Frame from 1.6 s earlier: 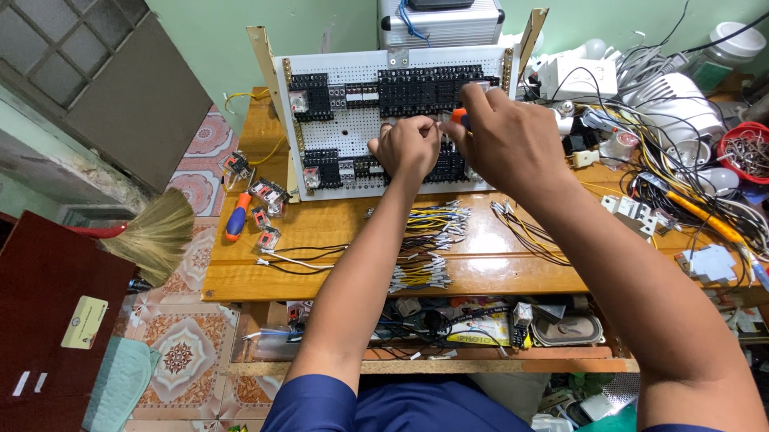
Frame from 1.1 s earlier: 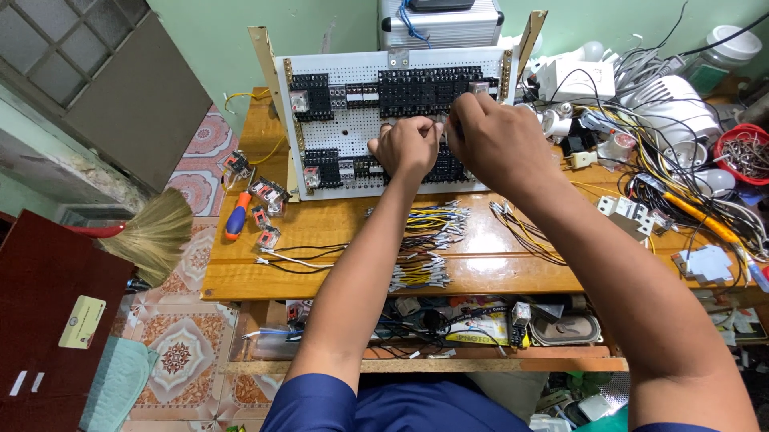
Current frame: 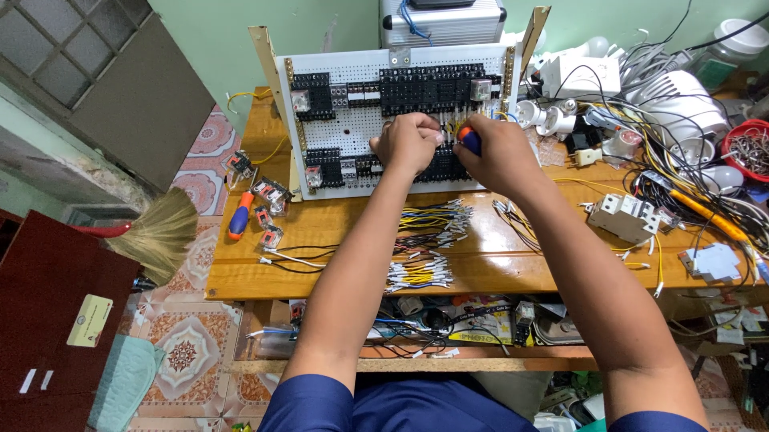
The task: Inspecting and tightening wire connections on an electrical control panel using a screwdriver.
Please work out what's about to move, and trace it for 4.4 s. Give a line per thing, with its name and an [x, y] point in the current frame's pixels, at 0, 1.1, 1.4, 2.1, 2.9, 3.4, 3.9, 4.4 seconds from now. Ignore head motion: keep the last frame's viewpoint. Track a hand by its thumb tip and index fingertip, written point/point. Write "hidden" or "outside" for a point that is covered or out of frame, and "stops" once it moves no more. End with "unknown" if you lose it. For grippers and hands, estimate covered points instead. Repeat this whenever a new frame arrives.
orange and blue screwdriver: [466, 137] [537, 199] [537, 201] [532, 204] [528, 205] [533, 205] [561, 201] [479, 163]
right hand: [462, 152]/[464, 135] [512, 197]/[514, 193] [508, 198]/[512, 195] [506, 201]/[508, 197] [504, 202]/[505, 196] [504, 203]/[507, 197] [528, 197]/[530, 190] [469, 174]/[478, 163]

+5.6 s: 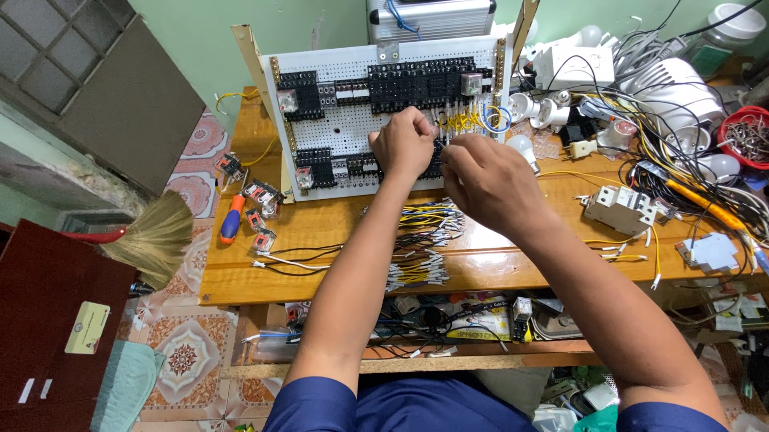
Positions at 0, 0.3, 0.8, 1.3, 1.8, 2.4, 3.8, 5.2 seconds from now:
orange and blue screwdriver: [469, 147] [469, 144] [446, 155] [461, 151] [463, 153] hidden [516, 185] [521, 190]
right hand: [449, 163]/[446, 158] [457, 161]/[445, 152] [438, 174]/[431, 164] [450, 165]/[442, 156] [449, 162]/[442, 152] [444, 169]/[442, 156] [526, 189]/[533, 189] [534, 194]/[542, 196]

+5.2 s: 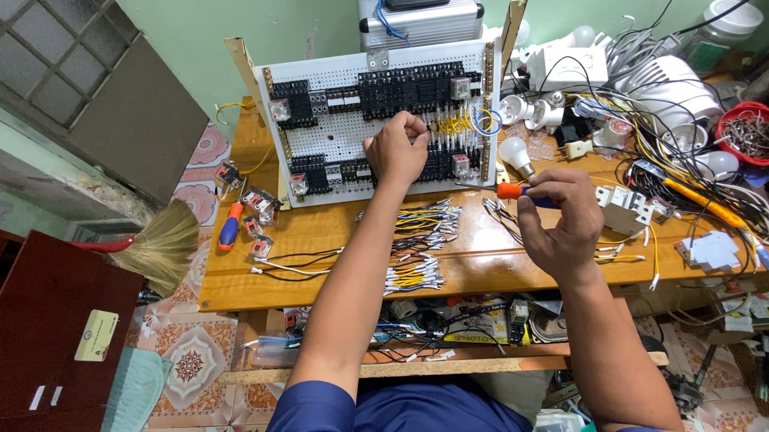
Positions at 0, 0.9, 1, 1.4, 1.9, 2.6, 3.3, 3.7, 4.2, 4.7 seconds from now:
orange and blue screwdriver: [512, 191] [475, 174] [467, 171] [461, 163] [455, 162] [449, 160] [443, 162] stops
right hand: [524, 195]/[532, 197] [479, 186]/[481, 187] [472, 184]/[472, 185] [465, 175]/[462, 178] [460, 175]/[453, 176] [454, 170]/[454, 154] [449, 173]/[446, 155] [447, 174]/[445, 153] [450, 171]/[447, 151] [437, 172]/[452, 163]

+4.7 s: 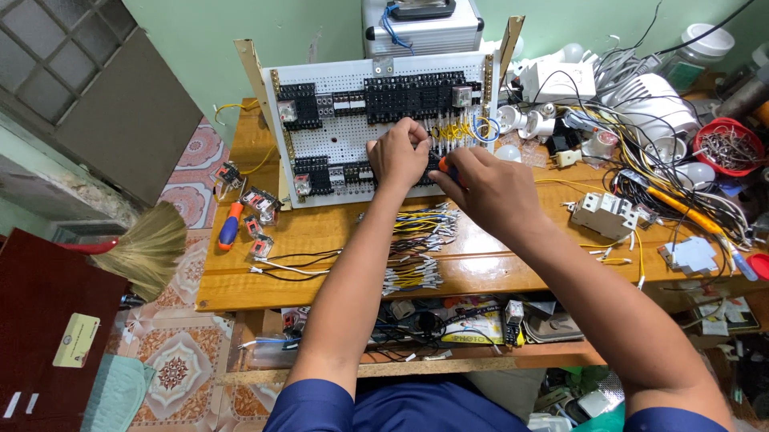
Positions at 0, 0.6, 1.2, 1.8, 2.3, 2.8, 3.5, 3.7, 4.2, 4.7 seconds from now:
orange and blue screwdriver: [446, 166] [507, 182] [503, 196] [500, 199] [496, 201] [495, 201] [493, 202] stops
left hand: [427, 145]/[424, 141] [429, 140]/[420, 140] [425, 135]/[421, 134] [423, 133]/[419, 134] [424, 137]/[420, 137] [400, 204]/[392, 200] [372, 216]/[369, 216] [372, 217]/[367, 217] [383, 231]/[378, 228] [396, 247]/[394, 245]
right hand: [440, 173]/[455, 165] [525, 184]/[526, 184] [521, 196]/[522, 196] [515, 201]/[518, 200] [512, 201]/[515, 200] [511, 200]/[514, 200] [508, 200]/[511, 202] stops

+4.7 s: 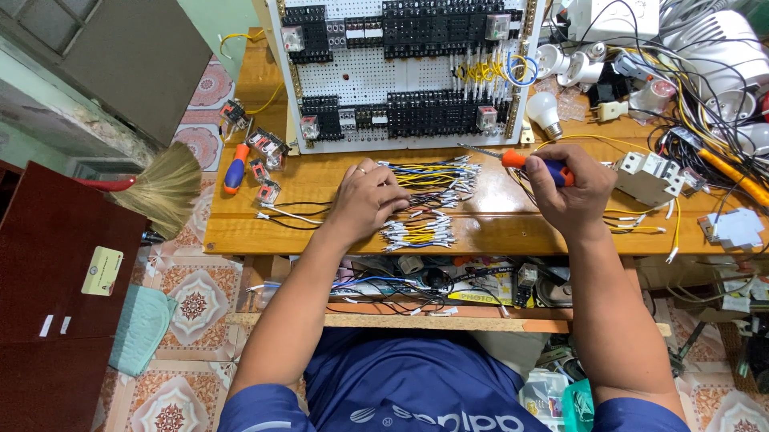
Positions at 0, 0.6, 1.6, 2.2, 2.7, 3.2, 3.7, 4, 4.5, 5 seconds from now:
orange and blue screwdriver: [514, 158] [513, 160] [572, 145] [536, 182] [535, 182] [541, 189] [552, 178] [548, 187] [527, 192] [531, 186]
short black wire with white ends: hidden [419, 200] [427, 144] [485, 178] [481, 157] [488, 180] [498, 192] [498, 196] [488, 181] [490, 181]
left hand: [408, 200]/[405, 198] [419, 201]/[414, 198] [422, 146]/[432, 137] [468, 184]/[479, 180] [467, 183]/[471, 176] [486, 199]/[489, 180] [494, 193]/[500, 182] [494, 192]/[497, 185] [487, 181]/[484, 168] [486, 181]/[484, 173]
right hand: [531, 158]/[537, 158] [531, 158]/[535, 157] [535, 161]/[564, 133] [505, 170]/[508, 158] [507, 169]/[507, 162] [500, 185]/[494, 185] [512, 165]/[511, 160] [507, 168]/[510, 164] [493, 180]/[495, 175] [496, 174]/[498, 170]

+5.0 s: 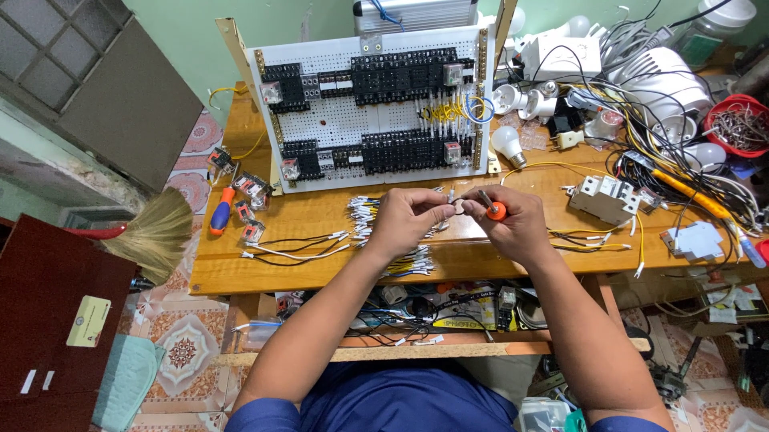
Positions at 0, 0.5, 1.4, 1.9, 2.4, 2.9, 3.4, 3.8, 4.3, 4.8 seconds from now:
orange and blue screwdriver: [495, 210] [489, 216] [487, 217] [487, 217] [487, 218] [479, 212] [492, 171] [456, 119] [426, 105] [419, 110]
short black wire with white ends: [458, 208] [407, 116] [416, 119] stops
left hand: [454, 208]/[452, 201] [399, 123]/[398, 119] [409, 119]/[410, 118] [407, 116]/[406, 114] [411, 121]/[413, 118] [410, 123]/[414, 121] [411, 122]/[412, 119] stops
right hand: [463, 201]/[464, 197] [466, 202]/[465, 196] [466, 205]/[464, 201] [466, 207]/[464, 202] [464, 209]/[461, 202] [459, 221]/[454, 191] [485, 188]/[488, 153] [458, 127]/[464, 110] [426, 109]/[425, 96] [423, 111]/[416, 102]

